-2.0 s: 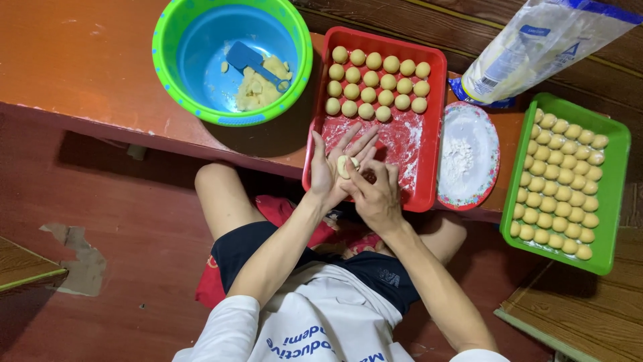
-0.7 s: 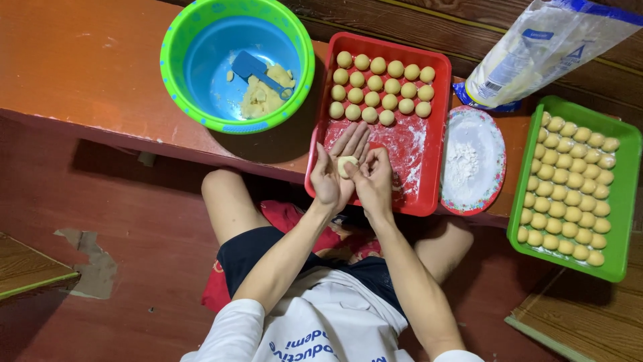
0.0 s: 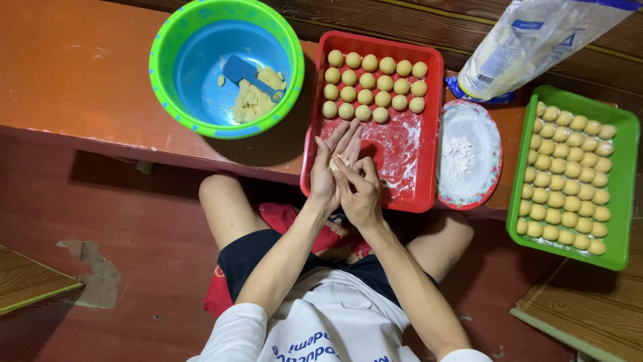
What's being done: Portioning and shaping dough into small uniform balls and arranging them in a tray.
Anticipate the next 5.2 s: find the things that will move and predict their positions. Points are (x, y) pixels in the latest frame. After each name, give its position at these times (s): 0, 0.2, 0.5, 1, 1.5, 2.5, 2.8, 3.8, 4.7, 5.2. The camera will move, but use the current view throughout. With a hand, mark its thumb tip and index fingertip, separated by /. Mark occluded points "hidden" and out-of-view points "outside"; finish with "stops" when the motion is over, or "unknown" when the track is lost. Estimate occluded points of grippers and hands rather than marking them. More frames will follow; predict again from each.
left hand: (317, 136)/(347, 121) (318, 134)/(346, 120) (322, 136)/(351, 123) (308, 138)/(362, 126) (344, 146)/(374, 127) (361, 139)/(377, 115) (345, 134)/(367, 107) (345, 147)/(371, 109) (301, 145)/(358, 108) (304, 143)/(349, 113)
right hand: (336, 171)/(334, 158) (338, 177)/(336, 166) (342, 179)/(344, 156) (357, 174)/(346, 168) (368, 143)/(362, 109) (378, 137)/(375, 96) (356, 170)/(355, 117) (359, 161)/(366, 103) (326, 163)/(342, 105) (326, 169)/(348, 112)

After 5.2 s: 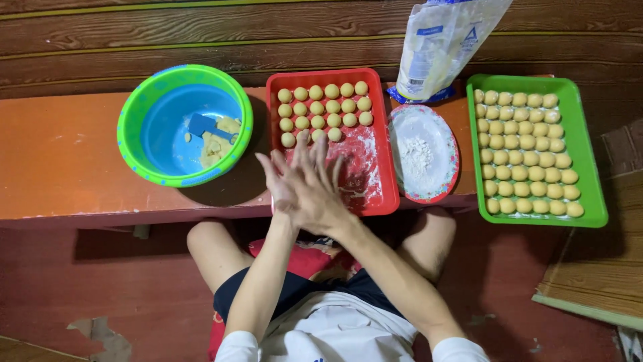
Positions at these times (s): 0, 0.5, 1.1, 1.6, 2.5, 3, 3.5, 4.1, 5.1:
small yellow dough ball: hidden hidden hidden hidden hidden hidden hidden (307, 180) (326, 161)
left hand: (254, 174)/(291, 139) (258, 197)/(266, 152) (255, 163)/(312, 142) (261, 179)/(295, 141) (307, 167)/(296, 132) (245, 168)/(282, 132) (280, 160)/(300, 127) (256, 150)/(299, 126) (332, 157)/(328, 151)
right hand: (280, 191)/(289, 139) (271, 195)/(280, 142) (287, 180)/(291, 129) (276, 195)/(280, 142) (261, 209)/(262, 152) (278, 190)/(284, 137) (282, 199)/(283, 141) (303, 193)/(303, 166) (328, 172)/(329, 145)

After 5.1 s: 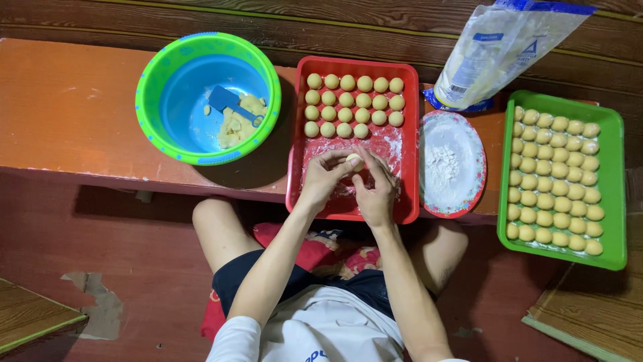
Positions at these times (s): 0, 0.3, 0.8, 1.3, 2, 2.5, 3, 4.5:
small yellow dough ball: (354, 161) (360, 163) (337, 169) hidden hidden hidden (325, 177) (348, 169)
left hand: (360, 158)/(356, 150) (354, 154)/(358, 154) (334, 137)/(351, 133) (299, 141)/(326, 134) (289, 166)/(319, 128) (289, 145)/(346, 130) (284, 139)/(337, 122) (345, 160)/(352, 163)
right hand: (352, 171)/(361, 145) (348, 170)/(366, 148) (333, 180)/(343, 155) (319, 159)/(331, 115) (303, 173)/(317, 120) (302, 188)/(312, 137) (353, 168)/(346, 146) (338, 178)/(353, 156)

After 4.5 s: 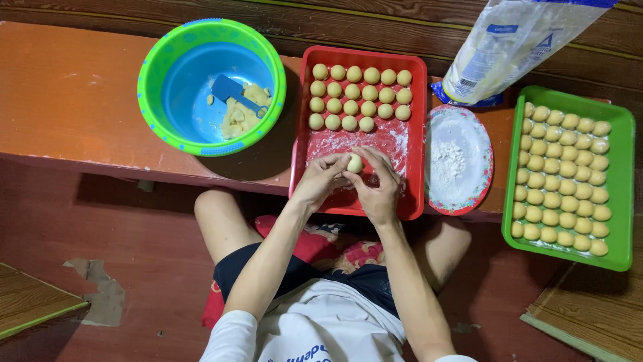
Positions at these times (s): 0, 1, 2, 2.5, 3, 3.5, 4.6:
small yellow dough ball: (354, 163) (354, 167) (350, 171) (355, 169) (373, 153) (385, 127) (384, 126)
left hand: (350, 153)/(357, 157) (356, 163)/(362, 159) (343, 156)/(353, 169) (352, 162)/(357, 167) (340, 152)/(349, 151) (346, 157)/(354, 155) (352, 159)/(357, 155)
right hand: (343, 172)/(359, 149) (346, 174)/(360, 156) (336, 181)/(349, 157) (342, 178)/(354, 155) (363, 160)/(373, 143) (378, 135)/(386, 119) (379, 135)/(390, 111)

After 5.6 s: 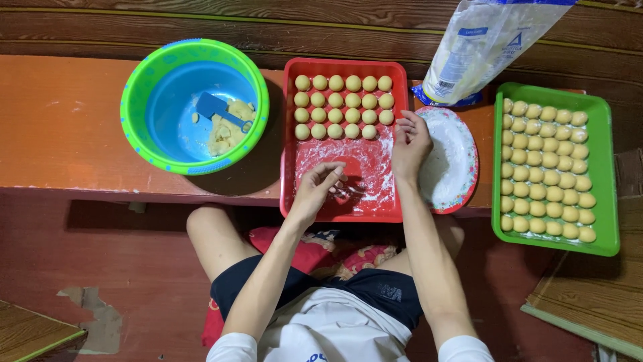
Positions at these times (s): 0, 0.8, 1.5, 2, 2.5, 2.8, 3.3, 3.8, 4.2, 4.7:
blue spatula: (219, 111) (219, 111) (212, 109) (208, 97) (207, 95) (205, 95) (207, 101) (211, 108) (217, 111) (217, 111)
left hand: (341, 170)/(345, 165) (326, 162)/(327, 153) (213, 142)/(206, 112) (217, 136)/(209, 116) (213, 146)/(207, 138) (217, 146)/(218, 136) (221, 137)/(216, 132) (219, 135)/(216, 117) (205, 145)/(211, 129) (209, 152)/(220, 128)
right hand: (394, 128)/(400, 112) (369, 132)/(374, 120) (238, 129)/(241, 116) (227, 100)/(218, 97) (225, 96)/(219, 93) (226, 98)/(222, 96) (224, 104)/(222, 103) (228, 110)/(225, 108) (238, 115)/(234, 112) (234, 114)/(229, 112)

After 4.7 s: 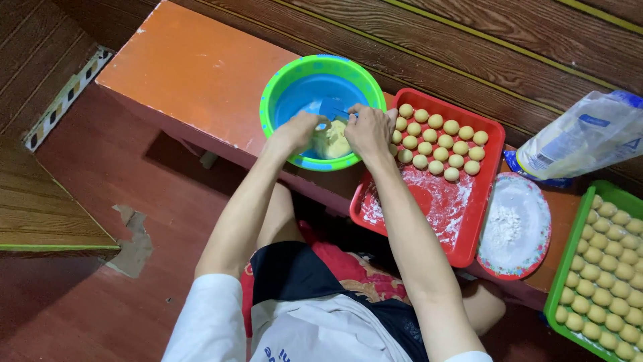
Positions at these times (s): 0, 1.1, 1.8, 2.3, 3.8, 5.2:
blue spatula: (337, 110) (356, 130) (353, 134) (348, 133) (342, 131) (337, 126)
small yellow dough piece: hidden hidden (328, 130) (327, 131) (326, 126) (321, 110)
left hand: (310, 141)/(327, 124) (322, 138)/(325, 130) (323, 133)/(319, 137) (326, 131)/(326, 130) (331, 131)/(333, 129) (336, 118)/(323, 114)
right hand: (351, 117)/(345, 114) (362, 151)/(363, 138) (357, 151)/(357, 144) (351, 147)/(352, 140) (350, 142)/(345, 137) (348, 111)/(340, 105)

